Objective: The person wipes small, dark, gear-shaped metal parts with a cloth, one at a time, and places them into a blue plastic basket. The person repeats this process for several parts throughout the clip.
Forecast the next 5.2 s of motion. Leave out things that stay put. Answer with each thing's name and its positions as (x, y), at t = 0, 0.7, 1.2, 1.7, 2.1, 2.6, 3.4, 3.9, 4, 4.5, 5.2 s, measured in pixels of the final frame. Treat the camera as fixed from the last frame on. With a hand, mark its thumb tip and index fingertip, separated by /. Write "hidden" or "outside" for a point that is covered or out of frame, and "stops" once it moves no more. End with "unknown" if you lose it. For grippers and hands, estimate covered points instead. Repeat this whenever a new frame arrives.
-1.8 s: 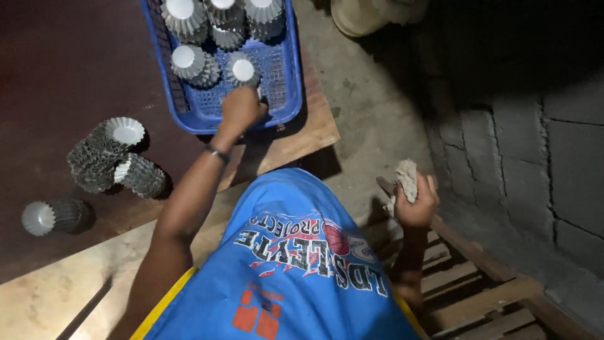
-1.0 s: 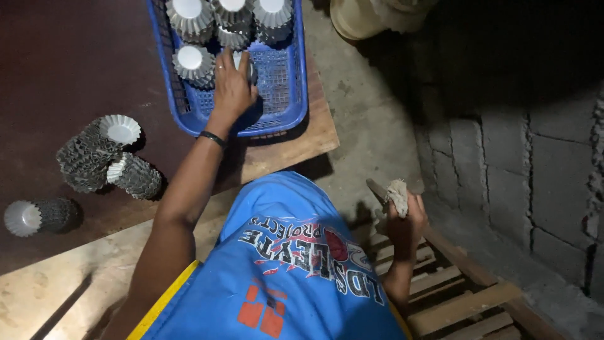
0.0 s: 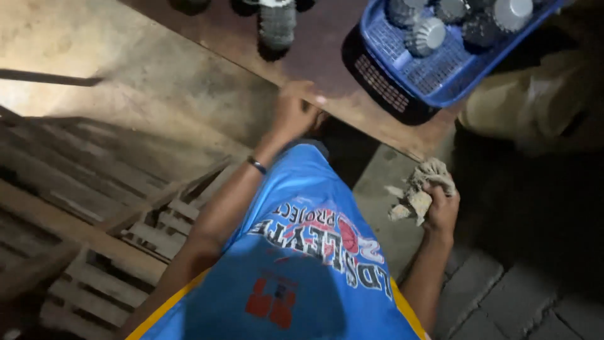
beige wiping cloth: (422, 189) (361, 159) (331, 147) (326, 119) (304, 63) (310, 105) (359, 141) (353, 142) (351, 140) (349, 142) (347, 151)
fluted metal tart mold: (277, 2) (277, 2) outside outside (304, 32) (330, 85) (348, 123) (349, 109) (351, 110) (359, 122) (353, 126)
left hand: (321, 101)/(317, 92) outside outside outside (295, 15)/(318, 10) (328, 67)/(349, 73) (353, 97)/(376, 108) (351, 85)/(369, 90) (355, 87)/(370, 91) (361, 106)/(379, 107) (347, 111)/(373, 107)
right hand: (426, 184)/(430, 176) (363, 154)/(362, 149) (334, 141)/(339, 131) (329, 114)/(329, 108) (283, 45)/(304, 46) (307, 123)/(316, 87) (369, 154)/(362, 121) (346, 167)/(361, 129) (353, 158)/(355, 119) (357, 158)/(357, 121) (352, 171)/(351, 134)

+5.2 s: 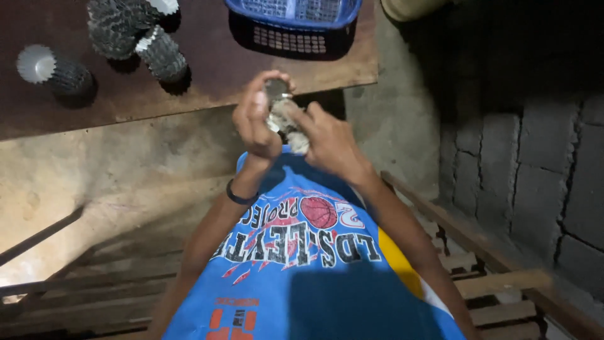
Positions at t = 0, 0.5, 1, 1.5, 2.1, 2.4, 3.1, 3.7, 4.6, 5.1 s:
beige wiping cloth: (292, 126) (313, 113) (302, 118) (345, 109) (319, 116) (371, 128) (373, 117) (372, 71) (374, 127) (277, 142)
fluted metal tart mold: (277, 102) (269, 100) (286, 116) (308, 121) (307, 40) outside outside stops
fluted metal tart mold: (149, 40) (149, 40) (149, 40) (149, 40) (149, 40) (149, 40) (149, 40) (166, 41) (285, 125) (262, 126)
left hand: (258, 94)/(279, 73) (245, 81)/(270, 70) (274, 89)/(290, 89) (306, 95)/(321, 99) (313, 94)/(315, 91) outside outside (170, 39)/(167, 39) (268, 106)/(281, 107) (246, 113)/(257, 98)
right hand: (310, 139)/(284, 109) (324, 135)/(311, 105) (317, 128)/(293, 107) (356, 123)/(337, 101) (319, 150)/(314, 119) (374, 132)/(374, 104) (379, 118)/(377, 104) (373, 83)/(371, 54) (412, 107)/(387, 96) (291, 165)/(266, 137)

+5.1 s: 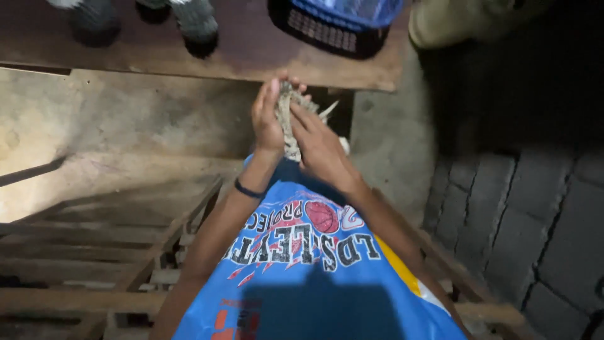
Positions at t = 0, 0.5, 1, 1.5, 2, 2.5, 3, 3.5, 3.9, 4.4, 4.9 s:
beige wiping cloth: (295, 121) (219, 89) (269, 114) (342, 111) (372, 158) (429, 132) (438, 91) (447, 45) (438, 58) (355, 91) (350, 99)
fluted metal tart mold: (284, 102) (214, 68) (249, 72) (310, 74) (381, 106) outside outside stops
fluted metal tart mold: hidden outside outside outside outside outside outside (199, 1) outside (359, 54) (336, 73)
left hand: (272, 84)/(286, 73) (190, 56)/(214, 41) (242, 56)/(264, 43) (293, 47)/(326, 35) (401, 112)/(400, 87) outside outside (204, 2)/(201, 4) outside (357, 52)/(364, 40) (326, 52)/(350, 39)
right hand: (303, 147)/(287, 113) (204, 109)/(190, 89) (281, 137)/(277, 114) (349, 120)/(348, 90) (372, 125)/(366, 110) (441, 129)/(447, 115) (453, 86)/(454, 84) (472, 33)/(464, 32) (464, 38)/(450, 34) (348, 113)/(344, 78) (355, 140)/(338, 92)

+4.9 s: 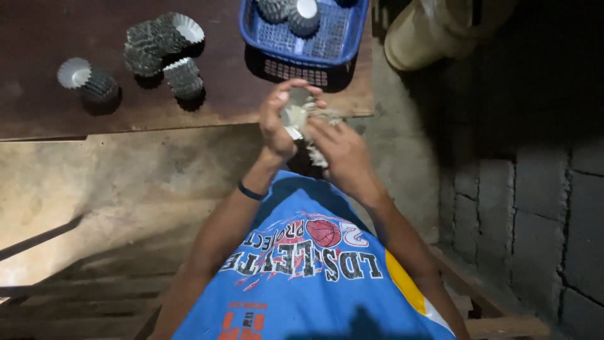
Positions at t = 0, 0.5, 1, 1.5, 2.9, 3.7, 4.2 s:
beige wiping cloth: (316, 130) (242, 147) (184, 155) (210, 145) (359, 91) (276, 129) (266, 146)
fluted metal tart mold: (297, 110) (221, 117) (169, 123) (196, 119) (306, 6) stops
fluted metal tart mold: (178, 66) (178, 66) (178, 66) (178, 66) hidden (179, 51) (175, 42)
left hand: (285, 95)/(306, 81) (210, 103)/(230, 86) (169, 116)/(187, 99) (190, 103)/(191, 97) (200, 46)/(193, 44) (162, 47)/(167, 46) (160, 41)/(166, 42)
right hand: (329, 166)/(304, 126) (240, 155)/(230, 130) (180, 163)/(178, 132) (207, 165)/(211, 139) (376, 97)/(358, 73) (284, 129)/(274, 107) (280, 150)/(269, 126)

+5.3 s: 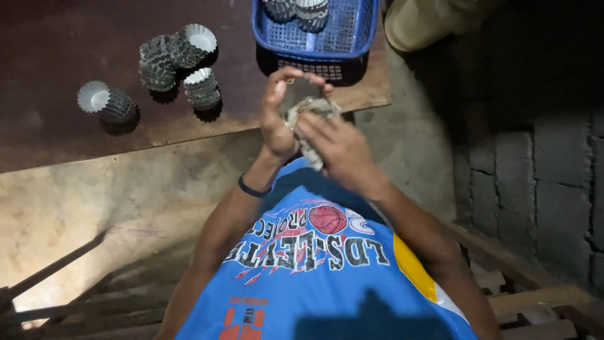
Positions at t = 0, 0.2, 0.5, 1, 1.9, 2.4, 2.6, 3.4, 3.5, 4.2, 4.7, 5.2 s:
beige wiping cloth: (312, 126) (352, 120) (390, 127) (381, 136) (404, 114) (393, 107) (393, 87) (332, 99) (341, 105) (342, 168) (268, 194) (233, 185)
fluted metal tart mold: (298, 98) (327, 103) (348, 110) (362, 122) outside outside stops
fluted metal tart mold: (198, 77) (198, 77) (198, 77) (198, 77) (198, 77) (198, 77) (198, 77) (317, 65) (328, 71) (314, 159) (244, 188) (207, 194)
left hand: (279, 85)/(298, 73) (315, 93)/(332, 80) (336, 89)/(351, 79) (356, 101)/(364, 97) outside outside (225, 34)/(224, 40) (297, 60)/(300, 51) (308, 59)/(314, 47) (294, 148)/(320, 134) (225, 174)/(255, 158) (187, 179)/(214, 167)
right hand: (309, 154)/(293, 120) (328, 135)/(319, 105) (379, 129)/(377, 103) (376, 142)/(373, 123) (411, 110)/(410, 100) (403, 106)/(405, 90) (402, 83)/(399, 69) (323, 90)/(329, 56) (323, 91)/(326, 76) (329, 187)/(317, 169) (257, 208)/(238, 196) (232, 201)/(224, 190)

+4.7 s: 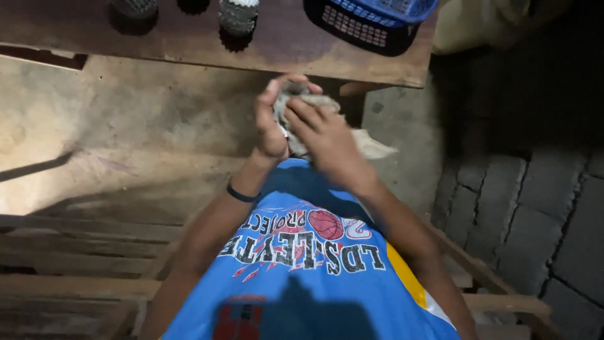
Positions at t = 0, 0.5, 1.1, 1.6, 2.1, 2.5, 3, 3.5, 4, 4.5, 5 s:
beige wiping cloth: (313, 118) (271, 103) (264, 97) (347, 76) (449, 62) (455, 50) (455, 52) (458, 54) (459, 56) (455, 62) (462, 60)
fluted metal tart mold: (286, 107) (238, 105) (251, 90) outside outside outside outside outside outside outside outside
left hand: (271, 84)/(306, 77) (223, 80)/(253, 78) (241, 64)/(261, 60) outside outside outside outside outside (391, 2)/outside outside outside
right hand: (297, 130)/(281, 111) (265, 120)/(260, 106) (254, 102)/(247, 87) (359, 66)/(359, 50) (461, 60)/(458, 54) (460, 51)/(456, 43) (462, 52)/(456, 43) (463, 53)/(461, 45) (464, 55)/(461, 48) (457, 64)/(460, 49) (466, 60)/(464, 53)

